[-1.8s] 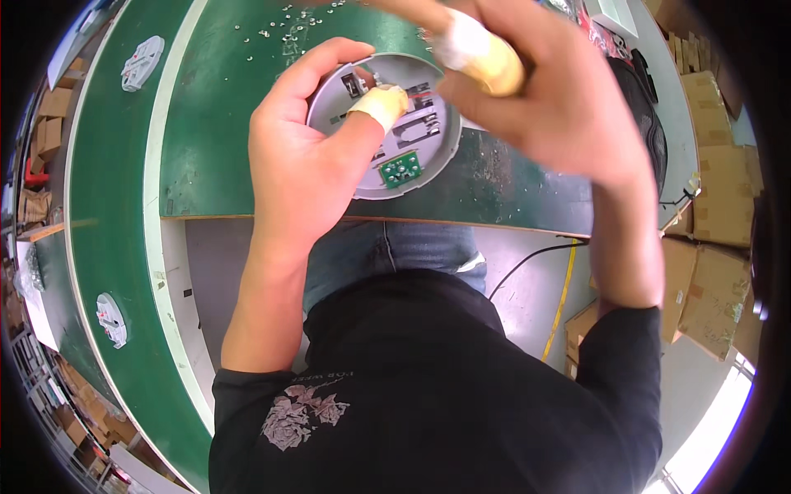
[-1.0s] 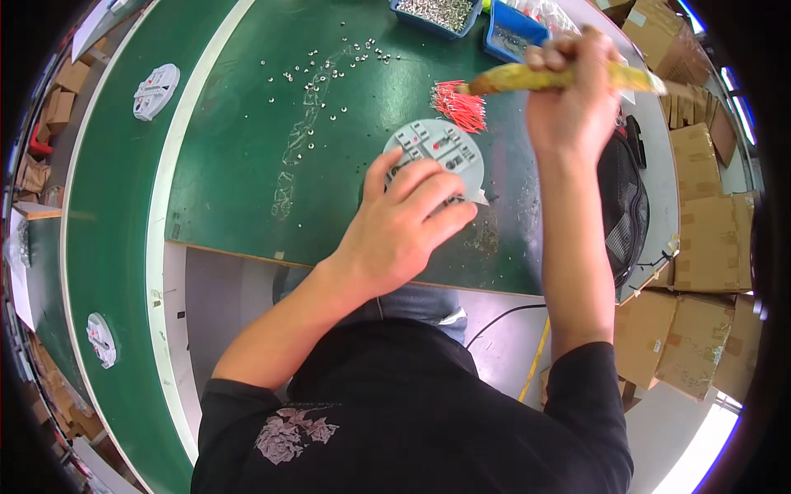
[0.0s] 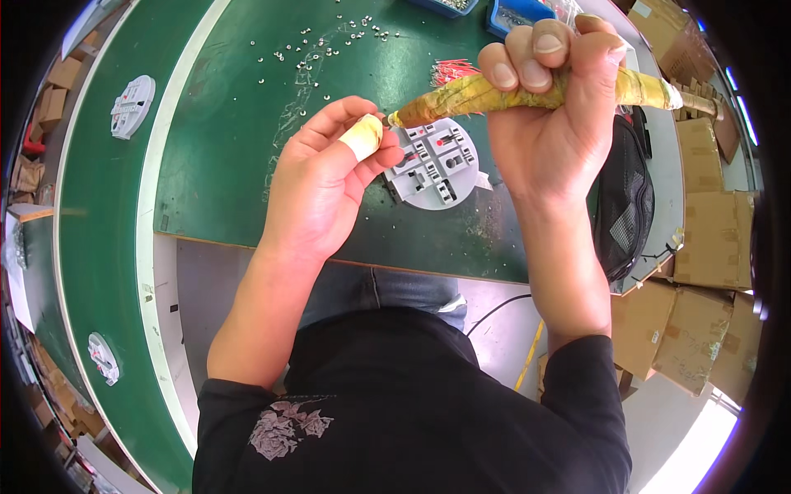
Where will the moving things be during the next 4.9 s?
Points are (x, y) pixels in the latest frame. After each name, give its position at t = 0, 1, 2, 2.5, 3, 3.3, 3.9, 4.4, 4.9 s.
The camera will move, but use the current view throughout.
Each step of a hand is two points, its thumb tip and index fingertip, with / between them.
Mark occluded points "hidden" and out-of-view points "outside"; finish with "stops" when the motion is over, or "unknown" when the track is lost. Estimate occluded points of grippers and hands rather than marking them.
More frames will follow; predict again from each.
yellow tape-wrapped hand tool: (550, 89) (609, 125) (525, 57) (498, 125) (500, 149) (483, 161) (499, 148) (488, 184) (453, 180)
round grey plastic housing: (431, 163) (443, 156) (440, 143) (396, 179) (389, 206) (377, 202) (375, 195) (383, 229) (359, 258)
left hand: (362, 131)/(372, 109) (450, 197)/(455, 114) (456, 186)/(449, 103) (326, 160)/(387, 87) (311, 187)/(376, 101) (282, 183)/(343, 97) (357, 215)/(348, 89) (329, 228)/(361, 107) (310, 210)/(341, 146)
right hand: (622, 48)/(575, 18) (663, 92)/(621, 67) (475, 20)/(477, 41) (419, 108)/(419, 109) (409, 150)/(408, 127) (400, 176)/(393, 160) (402, 162)/(405, 148) (389, 190)/(396, 152) (366, 220)/(388, 191)

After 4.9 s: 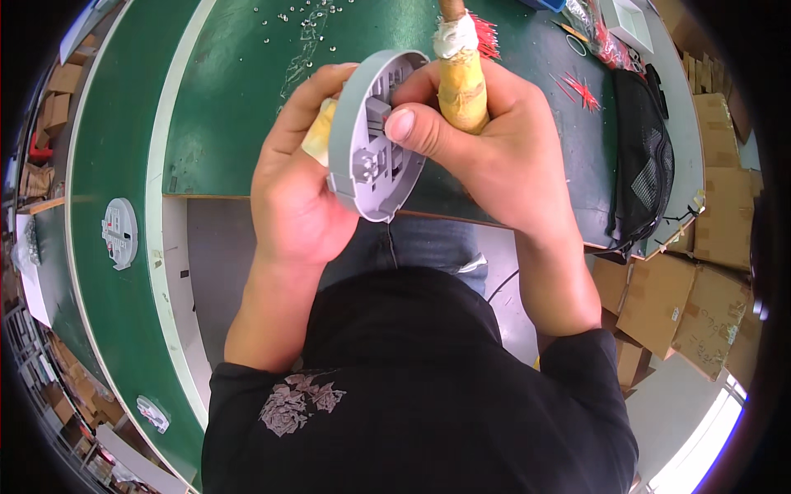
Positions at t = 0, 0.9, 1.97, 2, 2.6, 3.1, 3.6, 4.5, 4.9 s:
yellow tape-wrapped hand tool: (461, 84) (456, 162) (517, 123) (520, 125) (484, 37) (518, 26) (532, 37) (529, 61) (512, 56)
round grey plastic housing: (381, 133) (312, 112) (351, 85) (343, 69) (127, 294) (126, 297) (123, 305) stops
round grey plastic housing: (119, 233) (119, 233) (119, 233) (119, 233) (119, 233) (108, 190) (340, 73) (418, 87) (426, 94)
left hand: (331, 120)/(358, 67) (242, 110)/(284, 63) (279, 85)/(334, 30) (278, 82)/(321, 25) (136, 295)/(114, 277) (73, 264)/(80, 206) (306, 76)/(277, 33) (414, 85)/(426, 20) (426, 93)/(448, 41)
right hand: (384, 119)/(403, 100) (450, 169)/(448, 146) (494, 130)/(507, 123) (496, 131)/(510, 124) (484, 54)/(492, 49) (497, 41)/(502, 38) (502, 59)/(502, 54) (488, 88)/(472, 76) (501, 78)/(492, 55)

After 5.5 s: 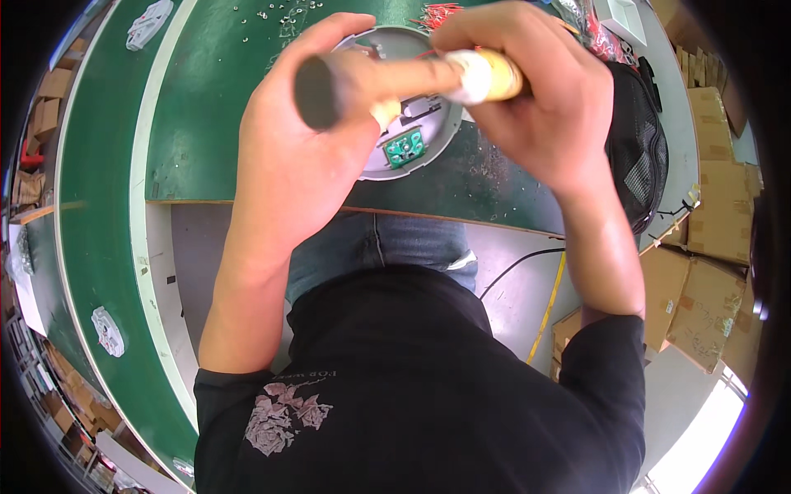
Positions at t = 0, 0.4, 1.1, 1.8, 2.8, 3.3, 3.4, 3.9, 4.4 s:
yellow tape-wrapped hand tool: (488, 75) (478, 142) (495, 114) (541, 132) (530, 144) (454, 37) (446, 33) (516, 160) (457, 152)
round grey plastic housing: (395, 105) (388, 105) (387, 105) (395, 114) (401, 117) (400, 130) (401, 133) (379, 119) (374, 112)
short red wire: (418, 74) (421, 74) (419, 63) (425, 80) (444, 92) (415, 93) (412, 90) (410, 98) (403, 91)
left hand: (388, 108)/(382, 30) (371, 104)/(382, 45) (366, 101)/(374, 42) (375, 104)/(389, 73) (393, 119)/(388, 38) (409, 126)/(398, 57) (416, 124)/(401, 58) (369, 91)/(354, 57) (335, 90)/(321, 43)
right hand: (453, 63)/(446, 27) (441, 104)/(449, 82) (446, 80)/(455, 55) (448, 92)/(477, 80) (476, 104)/(484, 84) (438, 80)/(420, 31) (429, 78)/(411, 29) (434, 110)/(461, 113) (442, 117)/(441, 98)

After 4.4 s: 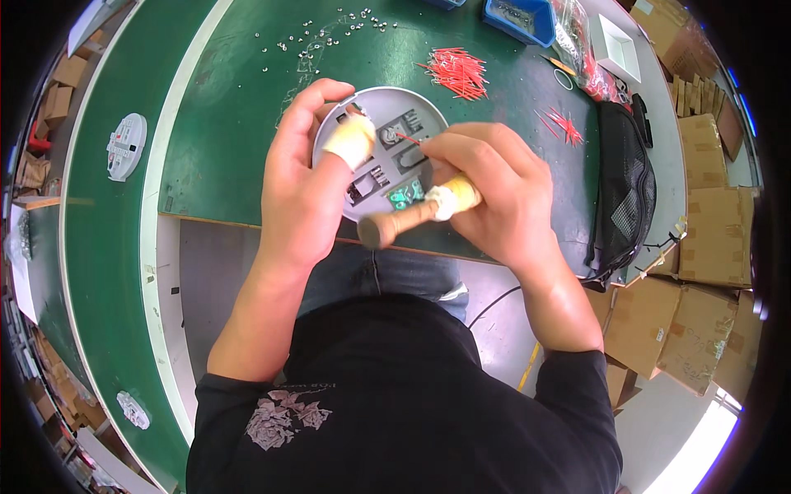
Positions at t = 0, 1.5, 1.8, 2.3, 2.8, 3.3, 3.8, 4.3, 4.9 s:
yellow tape-wrapped hand tool: (455, 195) (496, 49) (518, 69) (541, 84) (582, 102) (559, 73) (561, 82) (530, 70) (485, 63)
round grey plastic housing: (383, 154) (399, 136) (399, 136) (399, 136) (407, 137) (423, 130) (420, 126) (415, 138) (414, 144)
left hand: (351, 133)/(340, 85) (344, 123)/(357, 98) (355, 129)/(366, 100) (367, 135)/(376, 103) (419, 171)/(417, 91) (437, 182)/(436, 90) (437, 173)/(412, 73) (434, 186)/(425, 101) (436, 186)/(419, 102)
right hand: (443, 162)/(443, 147) (582, 1)/outside (622, 37)/(583, 8) (636, 58)/(593, 19) (639, 66)/(583, 32) (633, 56)/(571, 23) (639, 54)/(602, 34) (603, 57)/(521, 29) (409, 87)/(421, 80)

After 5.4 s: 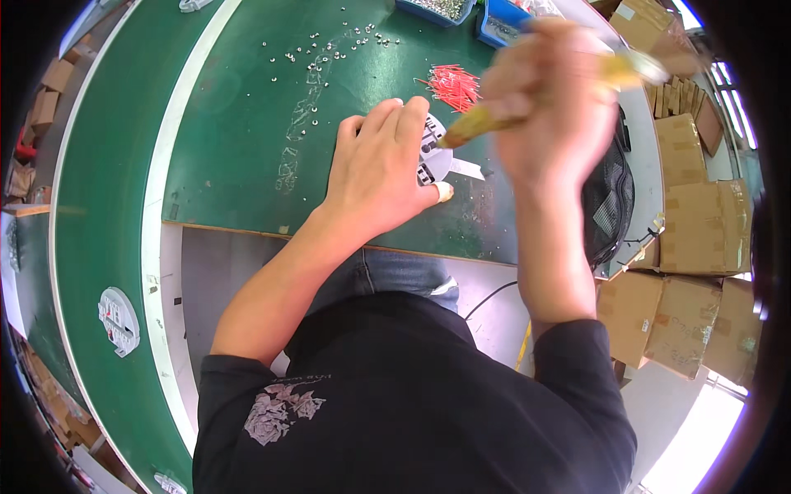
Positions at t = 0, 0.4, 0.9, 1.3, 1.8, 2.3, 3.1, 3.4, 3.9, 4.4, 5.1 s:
yellow tape-wrapped hand tool: (569, 84) (468, 98) (427, 119) (413, 109) (408, 127) (418, 102) (425, 121) (396, 117) (373, 136) (329, 127) (413, 78)
round grey plastic housing: (417, 148) (373, 132) (336, 150) (327, 143) (328, 137) (339, 127) (356, 137) (340, 155) (329, 152) (297, 178) (128, 186)
short red wire: hidden (376, 92) hidden hidden hidden hidden hidden hidden hidden hidden (325, 114)
left hand: (438, 177)/(427, 107) (314, 125)/(360, 68) (294, 162)/(319, 91) (281, 155)/(311, 88) (245, 134)/(318, 82) (287, 123)/(316, 71) (301, 131)/(335, 74) (288, 143)/(313, 94) (283, 147)/(290, 100) (243, 160)/(262, 124) (108, 179)/(112, 160)
right hand: (572, 23)/(531, 30) (399, 100)/(407, 95) (349, 123)/(349, 114) (340, 127)/(339, 145) (336, 131)/(333, 112) (359, 114)/(352, 96) (359, 116)/(365, 100) (324, 135)/(332, 117) (319, 137)/(320, 128) (275, 151)/(286, 153) (374, 96)/(385, 84)

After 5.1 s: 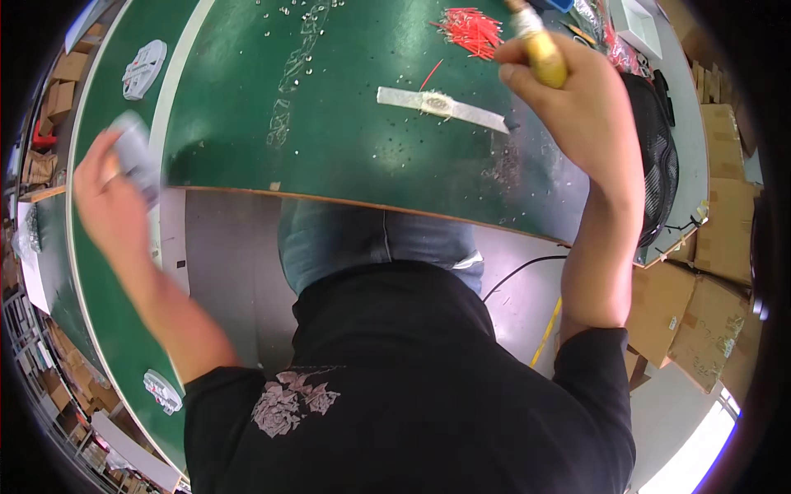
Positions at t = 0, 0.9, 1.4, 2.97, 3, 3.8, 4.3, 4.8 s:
yellow tape-wrapped hand tool: (544, 56) (506, 31) (607, 108) (534, 31) (532, 31) (532, 105) outside outside
round grey plastic housing: (136, 161) (97, 337) stops
round grey plastic housing: (162, 390) (93, 352) (351, 44) (453, 110) (455, 107) (445, 58) (484, 42) (416, 26)
left hand: (107, 158)/(113, 133) (92, 388)/(74, 331) (330, 65)/(305, 8) (476, 105)/(471, 44) (477, 101)/(471, 41) (433, 23)/outside (500, 104)/(521, 85) (352, 72)/(358, 41)
right hand: (502, 64)/(505, 55) (469, 53)/(472, 44) (541, 102)/(538, 87) (527, 74)/(521, 9) (525, 69)/(521, 7) (498, 72)/(519, 60) unknown

